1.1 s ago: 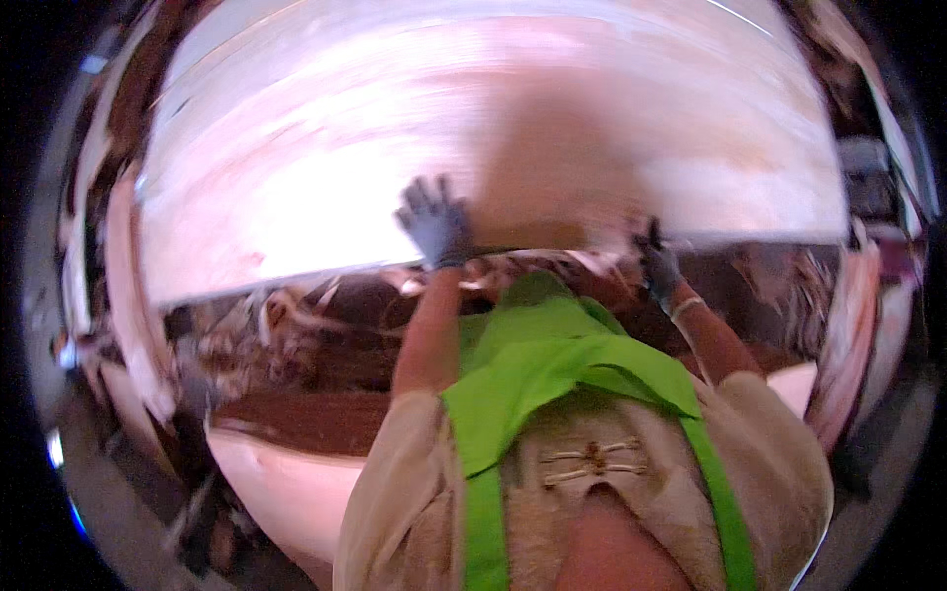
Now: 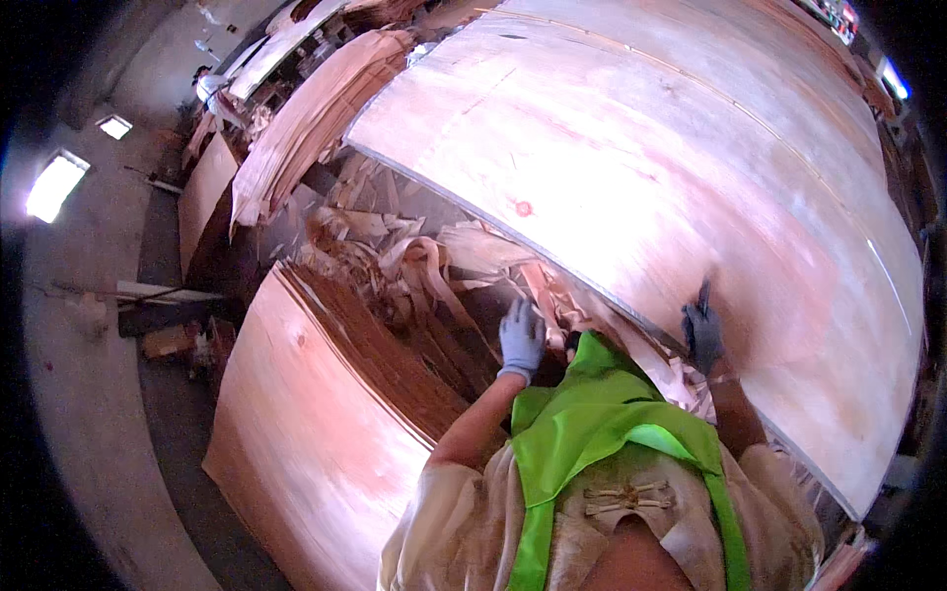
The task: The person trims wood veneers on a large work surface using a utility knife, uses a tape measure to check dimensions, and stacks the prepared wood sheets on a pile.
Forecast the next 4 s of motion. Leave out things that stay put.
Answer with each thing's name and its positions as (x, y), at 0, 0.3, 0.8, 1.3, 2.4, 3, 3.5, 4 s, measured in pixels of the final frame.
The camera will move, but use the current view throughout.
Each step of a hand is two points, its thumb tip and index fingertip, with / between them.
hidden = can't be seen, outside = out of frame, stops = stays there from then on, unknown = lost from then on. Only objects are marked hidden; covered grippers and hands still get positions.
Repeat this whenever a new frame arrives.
dark utility knife: (703, 298) (697, 270) (699, 279) (702, 297) (699, 277) (700, 280) (700, 282) (636, 19)
long pink wood veneer strip: (673, 185) (673, 185) (673, 185) (661, 186) (637, 219) (627, 101) (553, 34) (547, 54)
left hand: (544, 322)/(530, 297) (493, 260)/(483, 241) (546, 151)/(545, 125) (613, 123)/(620, 101) (521, 161)/(531, 143) (541, 5)/outside (434, 7)/(422, 9) (494, 47)/(501, 29)
right hand: (688, 312)/(688, 318) (683, 275)/(678, 285) (681, 281)/(677, 286) (687, 293)/(689, 295) (684, 279)/(698, 270) (686, 278)/(700, 273) (690, 276)/(689, 282) (617, 24)/(629, 30)

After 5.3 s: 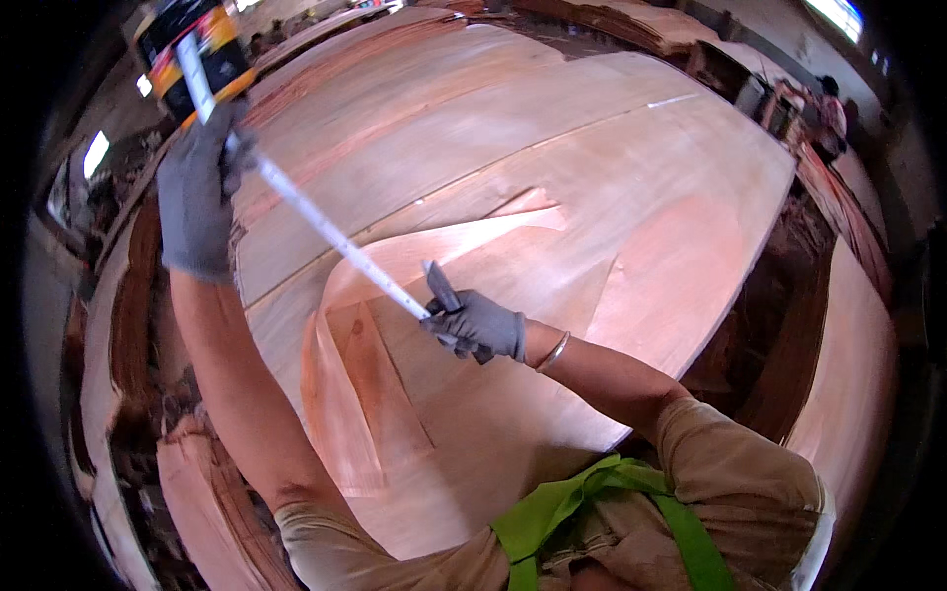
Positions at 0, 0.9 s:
dark utility knife: (441, 288) (701, 427)
white tape strip: (323, 225) (738, 432)
left hand: (229, 120)/(245, 105) (713, 422)/(705, 391)
right hand: (422, 323)/(431, 331) (685, 432)/(682, 414)

